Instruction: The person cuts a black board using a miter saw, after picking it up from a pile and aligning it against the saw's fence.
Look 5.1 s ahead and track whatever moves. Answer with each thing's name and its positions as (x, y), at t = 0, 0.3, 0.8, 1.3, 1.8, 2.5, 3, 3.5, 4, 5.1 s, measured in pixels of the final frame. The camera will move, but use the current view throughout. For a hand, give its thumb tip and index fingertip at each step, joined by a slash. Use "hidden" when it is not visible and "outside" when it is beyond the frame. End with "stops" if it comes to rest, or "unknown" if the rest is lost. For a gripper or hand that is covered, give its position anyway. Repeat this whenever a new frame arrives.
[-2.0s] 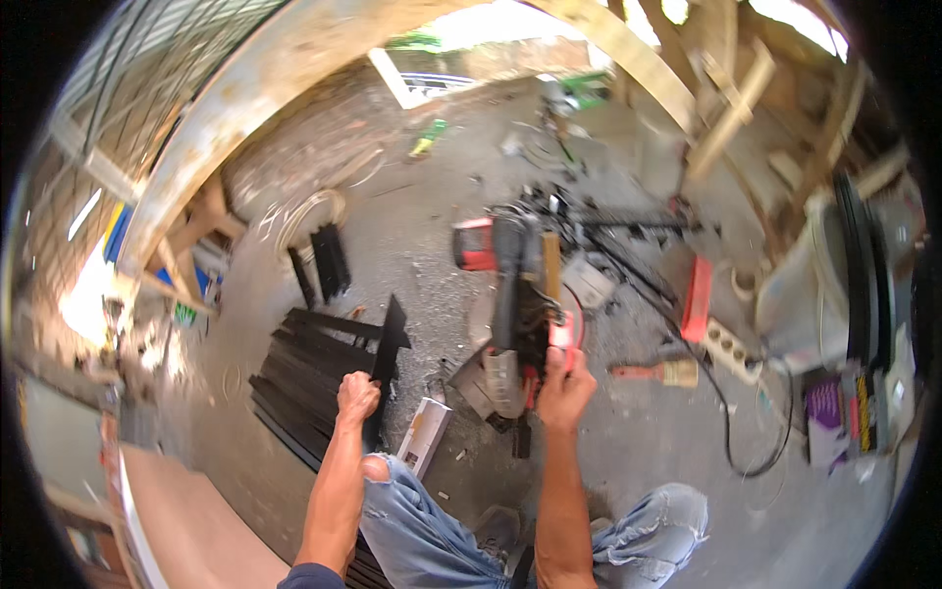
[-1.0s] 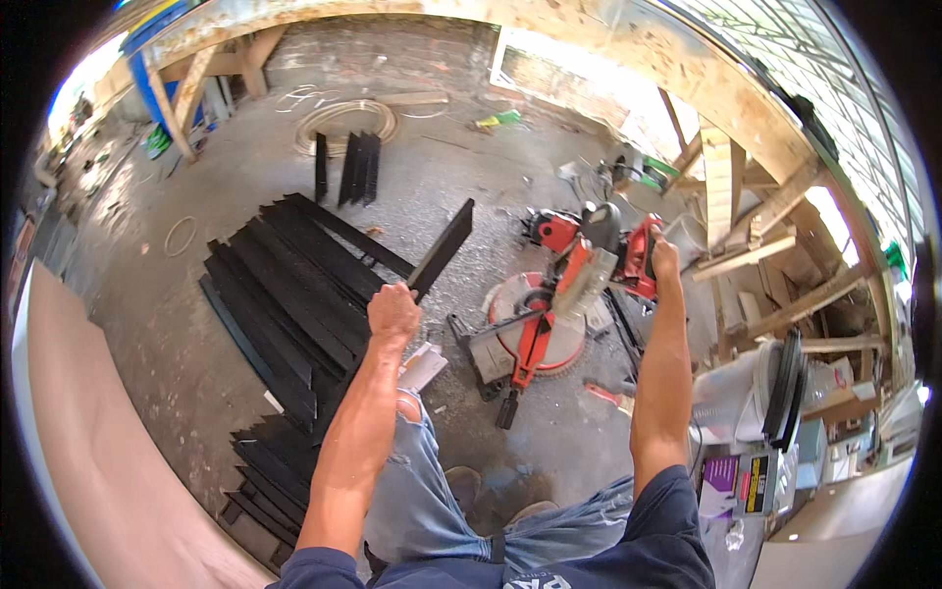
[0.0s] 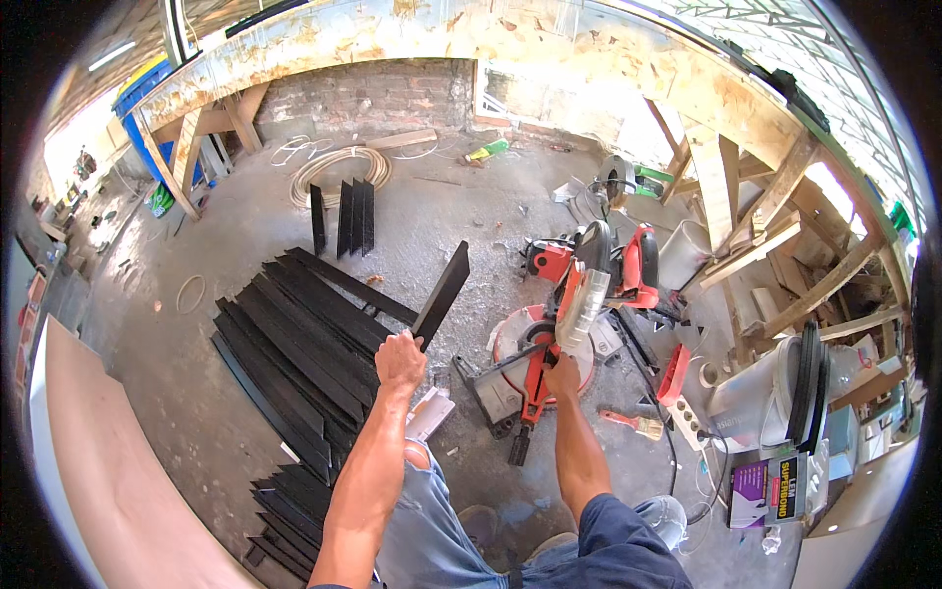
black mitered board: (415, 339) (415, 343) (405, 343) (407, 345) (406, 342) (424, 299) (454, 302) (453, 301) (473, 309) (499, 270)
left hand: (419, 338)/(409, 344) (421, 344)/(411, 349) (409, 342)/(398, 348) (416, 340)/(406, 345) (409, 337)/(402, 338) (414, 317)/(414, 340) (442, 332)/(434, 358) (431, 334)/(447, 345) (447, 342)/(467, 356) (481, 296)/(482, 299)
right hand: (543, 364)/(559, 357) (554, 369)/(566, 364) (534, 362)/(549, 359) (594, 382)/(588, 384) (654, 331)/(659, 325) (560, 276)/(556, 268) (533, 194)/(528, 200) (534, 225)/(527, 244) (589, 256)/(582, 271) (461, 404)/(460, 382)

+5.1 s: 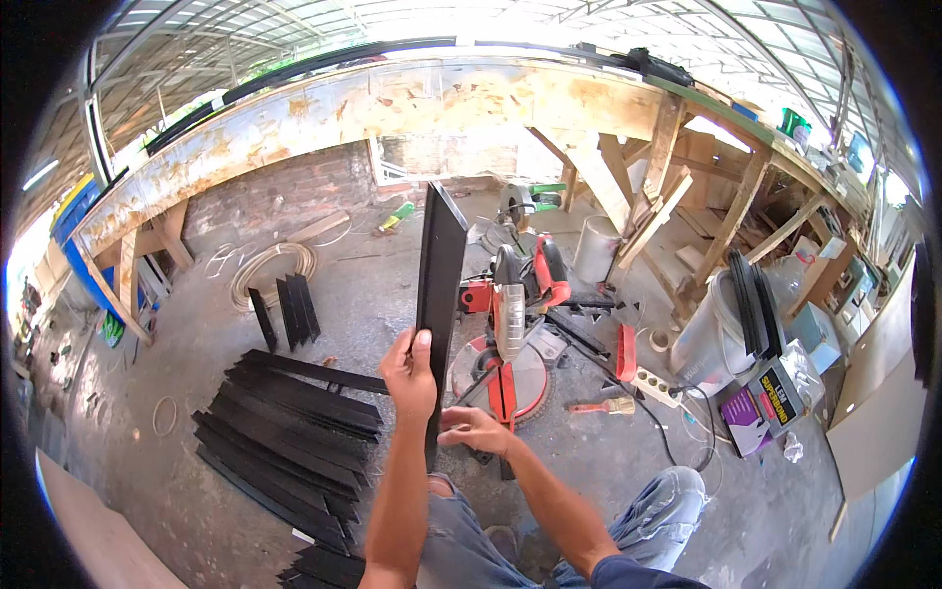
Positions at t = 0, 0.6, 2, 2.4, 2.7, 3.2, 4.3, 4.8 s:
black mitered board: (437, 317) (446, 322) (329, 394) stops
black mitered board: (244, 493) (244, 493) (244, 493) (244, 493) (244, 493) (262, 507) (230, 392) (310, 408)
left hand: (423, 334)/(425, 337) (451, 349)/(447, 338) (315, 416)/(304, 421) (292, 491)/(281, 505) (285, 520)/(285, 537) (273, 525)/(274, 530) (242, 365)/(215, 357) (323, 460)/(305, 458)
right hand: (441, 438)/(434, 420) (457, 397)/(457, 387) (543, 311)/(544, 300) (561, 240)/(571, 230) (561, 239)/(569, 238) (565, 239)/(574, 231) (554, 248)/(564, 237) (543, 251)/(557, 241)

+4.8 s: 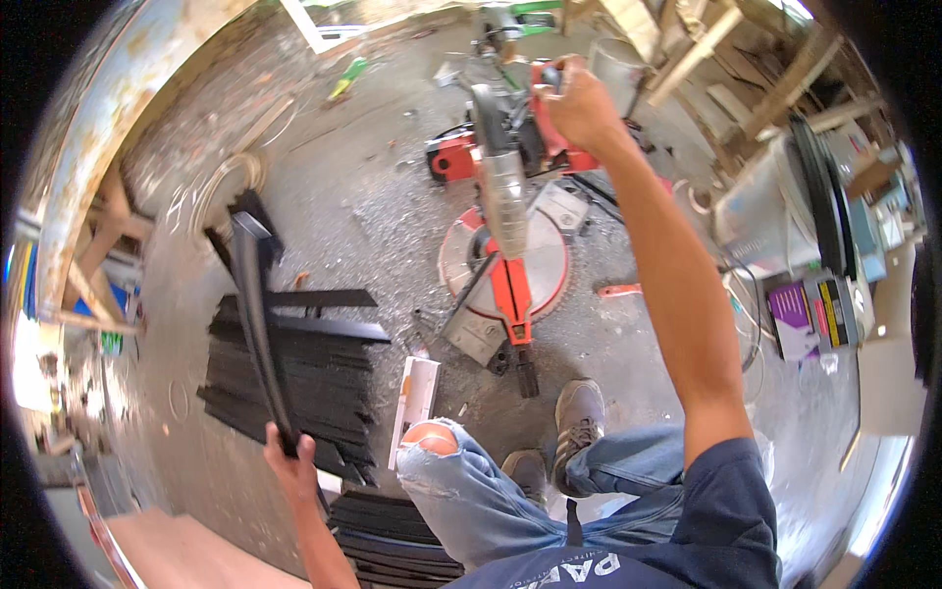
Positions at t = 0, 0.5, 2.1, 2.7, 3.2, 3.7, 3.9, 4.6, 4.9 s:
black mitered board: (272, 383) (429, 383) (434, 367) (442, 368) (447, 362) (454, 357) (476, 345) (466, 338) (465, 338)
red and black miter saw: (497, 174) (504, 184) (501, 213) (498, 206) stops
left hand: (306, 437)/(291, 433) (413, 429)/(394, 413) (462, 296)/(454, 273) (476, 289)/(470, 266) (484, 285)/(478, 258) (477, 297)/(475, 263) (462, 341)/(463, 296) (445, 371)/(449, 333) (444, 375)/(445, 336)
right hand: (543, 87)/(563, 71) (541, 88)/(565, 72) (564, 206)/(590, 183) (561, 191)/(585, 177) (561, 173)/(579, 173) (559, 154)/(572, 163) stops

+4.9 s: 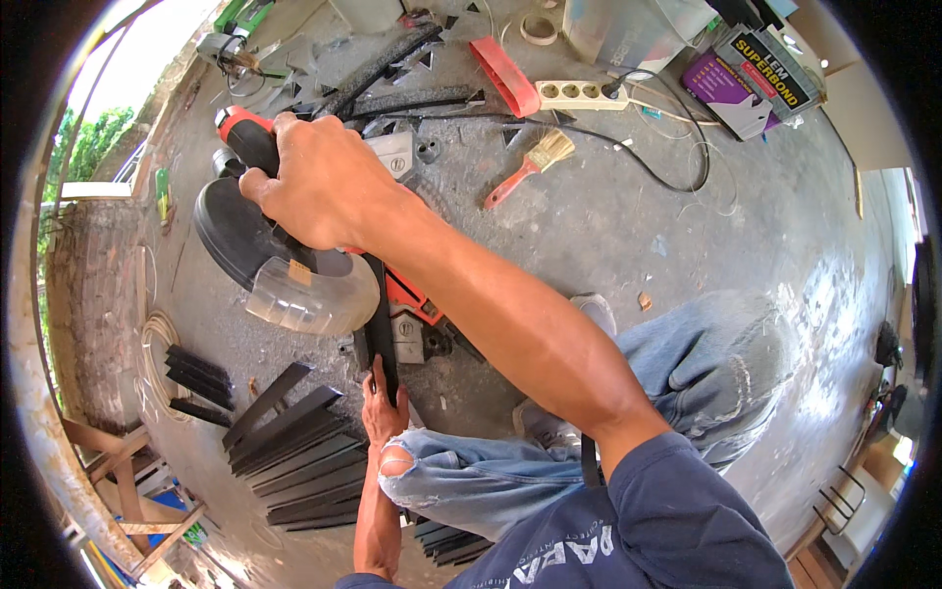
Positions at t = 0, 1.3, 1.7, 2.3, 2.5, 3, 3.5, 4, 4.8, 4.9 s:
black mitered board: (380, 361) (388, 379) (386, 381) (389, 392) (395, 397) (393, 417) (385, 408) (377, 406) stops
red and black miter saw: (283, 243) (289, 241) (288, 242) (290, 237) (297, 246) (360, 240) (380, 237) (381, 249) stops
left hand: (402, 388)/(376, 357) (374, 306)/(358, 300) (367, 307)/(351, 302) (372, 307)/(352, 294) (378, 314)/(359, 298) (396, 312)/(371, 308) (403, 315)/(372, 310) (397, 326)/(372, 312) (395, 316)/(369, 310) (395, 317)/(368, 313)
right hand: (256, 181)/(300, 154) (264, 184)/(306, 161) (262, 182)/(305, 159) (286, 198)/(318, 168) (349, 239)/(360, 192) (459, 278)/(467, 231) (466, 293)/(482, 249) (471, 316)/(489, 265) stops

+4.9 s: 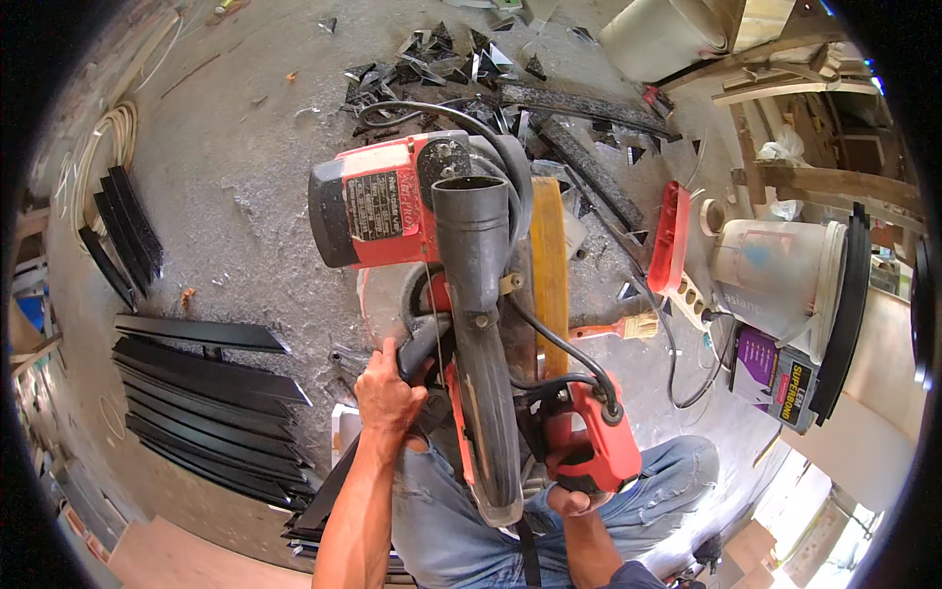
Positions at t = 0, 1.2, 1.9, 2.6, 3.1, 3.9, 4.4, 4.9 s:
right hand: (564, 487)/(580, 433) (579, 444)/(600, 427) (645, 470)/(577, 420) (647, 468)/(586, 410) (658, 450)/(590, 409) (654, 436)/(589, 406) (650, 438)/(590, 389) (651, 442)/(587, 407)

